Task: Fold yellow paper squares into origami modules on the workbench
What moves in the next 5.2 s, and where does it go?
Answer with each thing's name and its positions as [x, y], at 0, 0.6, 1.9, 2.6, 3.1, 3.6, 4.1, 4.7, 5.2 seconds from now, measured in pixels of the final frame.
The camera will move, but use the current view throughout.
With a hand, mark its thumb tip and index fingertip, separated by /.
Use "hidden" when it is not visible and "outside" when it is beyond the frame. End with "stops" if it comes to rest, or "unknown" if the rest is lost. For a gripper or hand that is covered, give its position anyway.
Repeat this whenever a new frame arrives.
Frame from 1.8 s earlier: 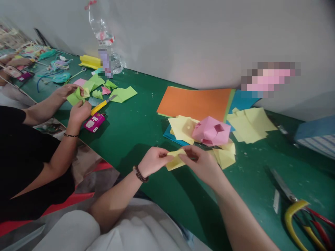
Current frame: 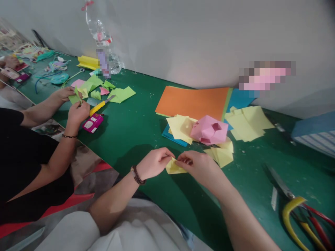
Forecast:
folded yellow origami module: [175, 167] [175, 163] [175, 166] [174, 163] [173, 157] [170, 163] [168, 153] [169, 153] [166, 153]
left hand: [171, 157]/[174, 159] [173, 157]/[173, 157] [176, 157]/[173, 155] [175, 155]/[174, 153] [170, 156]/[166, 154] [162, 157]/[169, 159] [167, 156]/[169, 153] [164, 154]/[162, 145] [168, 160]/[164, 147]
right hand: [177, 160]/[179, 164] [180, 158]/[178, 163] [179, 156]/[178, 158] [178, 156]/[180, 161] [184, 158]/[179, 161] [180, 168]/[171, 172] [179, 148]/[180, 145] [175, 152]/[174, 144] [170, 155]/[171, 146]

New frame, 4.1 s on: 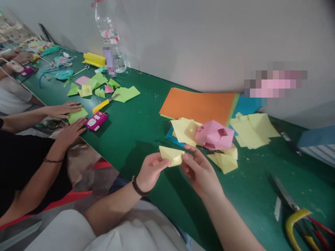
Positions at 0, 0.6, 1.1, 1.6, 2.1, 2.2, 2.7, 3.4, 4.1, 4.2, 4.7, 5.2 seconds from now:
folded yellow origami module: [172, 156] [174, 156] [170, 156] [172, 160] [168, 154] [168, 153] [173, 153] [176, 158] [178, 152] [178, 152] stops
left hand: [172, 160]/[173, 156] [169, 158]/[166, 148] [173, 164]/[168, 150] [171, 161]/[172, 152] [166, 153]/[166, 146] [167, 154]/[166, 145] [169, 153]/[169, 145] [166, 154]/[164, 145] [171, 152]/[166, 144] [171, 151]/[166, 145] [170, 150]/[165, 147] [172, 153]/[166, 146]
right hand: [184, 153]/[184, 148] [180, 155]/[178, 147] [175, 159]/[175, 150] [174, 158]/[175, 150] [176, 157]/[177, 147] [173, 161]/[175, 151] [180, 155]/[180, 150] [184, 160]/[185, 144] [186, 151]/[188, 147] [186, 151]/[189, 147] [186, 152]/[188, 146] [186, 152]/[188, 150]

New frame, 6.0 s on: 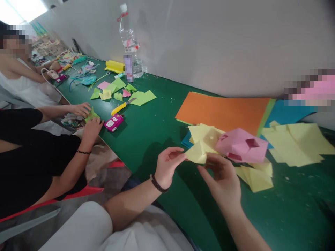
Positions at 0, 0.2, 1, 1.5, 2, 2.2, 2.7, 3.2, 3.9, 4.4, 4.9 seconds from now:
folded yellow origami module: [197, 153] [203, 157] [199, 158] [194, 161] [193, 170] [194, 175] [192, 175] [194, 171] [194, 173] [199, 168] [200, 164]
left hand: [189, 154]/[184, 151] [196, 162]/[191, 158] [201, 163]/[196, 153] [197, 162]/[193, 160] [193, 161]/[195, 165] [192, 164]/[195, 168] [190, 162]/[194, 168] [194, 160]/[194, 161] [194, 162]/[193, 165] [199, 159]/[193, 159] [198, 164]/[188, 175]
right hand: [200, 165]/[207, 155] [207, 162]/[210, 156] [204, 161]/[200, 155] [200, 162]/[197, 161] [201, 166]/[196, 165] [200, 168]/[197, 169] [200, 167]/[197, 171] [205, 167]/[200, 168] [203, 167]/[199, 166] [211, 164]/[207, 164] [212, 164]/[207, 161]

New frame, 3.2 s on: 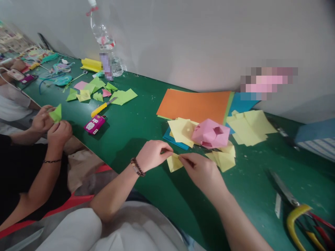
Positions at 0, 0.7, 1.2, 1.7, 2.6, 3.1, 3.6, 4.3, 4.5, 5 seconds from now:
folded yellow origami module: [174, 162] [174, 164] [178, 159] [178, 155] [184, 155] [184, 154] [185, 154] [183, 152] stops
left hand: [173, 153]/[173, 153] [174, 154]/[173, 157] [177, 151]/[173, 151] [176, 156]/[169, 167] [178, 155]/[173, 166] [179, 161]/[175, 167] [179, 161]/[177, 165] [178, 159]/[177, 162] [177, 158]/[176, 162] [179, 159]/[178, 162]
right hand: [183, 157]/[179, 159] [181, 158]/[178, 158] [186, 154]/[184, 154] [188, 154]/[184, 152] [183, 156]/[179, 147] [182, 155]/[181, 144] [182, 154]/[180, 145] [181, 153]/[182, 141] stops

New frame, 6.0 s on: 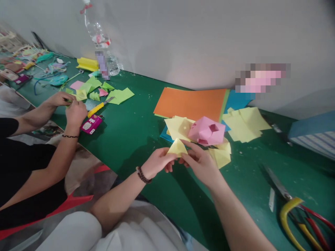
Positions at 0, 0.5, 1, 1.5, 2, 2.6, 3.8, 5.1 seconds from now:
folded yellow origami module: [177, 148] [178, 149] [179, 148] [184, 159] [182, 157] [181, 149] [230, 150] [219, 156]
left hand: [177, 158]/[175, 161] [180, 156]/[177, 160] [174, 152]/[176, 160] [176, 159]/[172, 166] [179, 157]/[181, 158] [175, 149]/[172, 153] [182, 151]/[188, 151] [171, 143]/[171, 144]
right hand: [181, 153]/[178, 141] [180, 153]/[177, 141] [180, 153]/[181, 140] [185, 150]/[186, 151] [187, 153]/[185, 155] [191, 154]/[185, 149] [228, 155]/[231, 148] [231, 159]/[227, 154]

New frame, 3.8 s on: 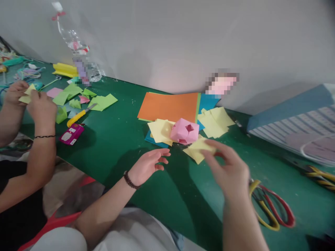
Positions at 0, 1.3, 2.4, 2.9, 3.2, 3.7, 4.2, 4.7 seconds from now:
folded yellow origami module: [201, 147] [195, 153] stops
yellow paper square: [160, 132] [160, 132] [160, 132] [159, 132] [158, 131] [149, 165] [152, 166] [152, 162]
left hand: [162, 153]/[168, 152] [152, 146]/[154, 147] [154, 147]/[155, 150] [154, 139]/[152, 147] [148, 138]/[146, 147] [142, 175]/[141, 188] [147, 178]/[149, 170] [144, 171]/[149, 167]
right hand: [200, 152]/[202, 145] [205, 154]/[203, 151] [200, 155]/[196, 148] [214, 149]/[212, 147] [186, 153]/[185, 150] [160, 171]/[151, 169] [162, 174]/[158, 170] [161, 162]/[158, 158]

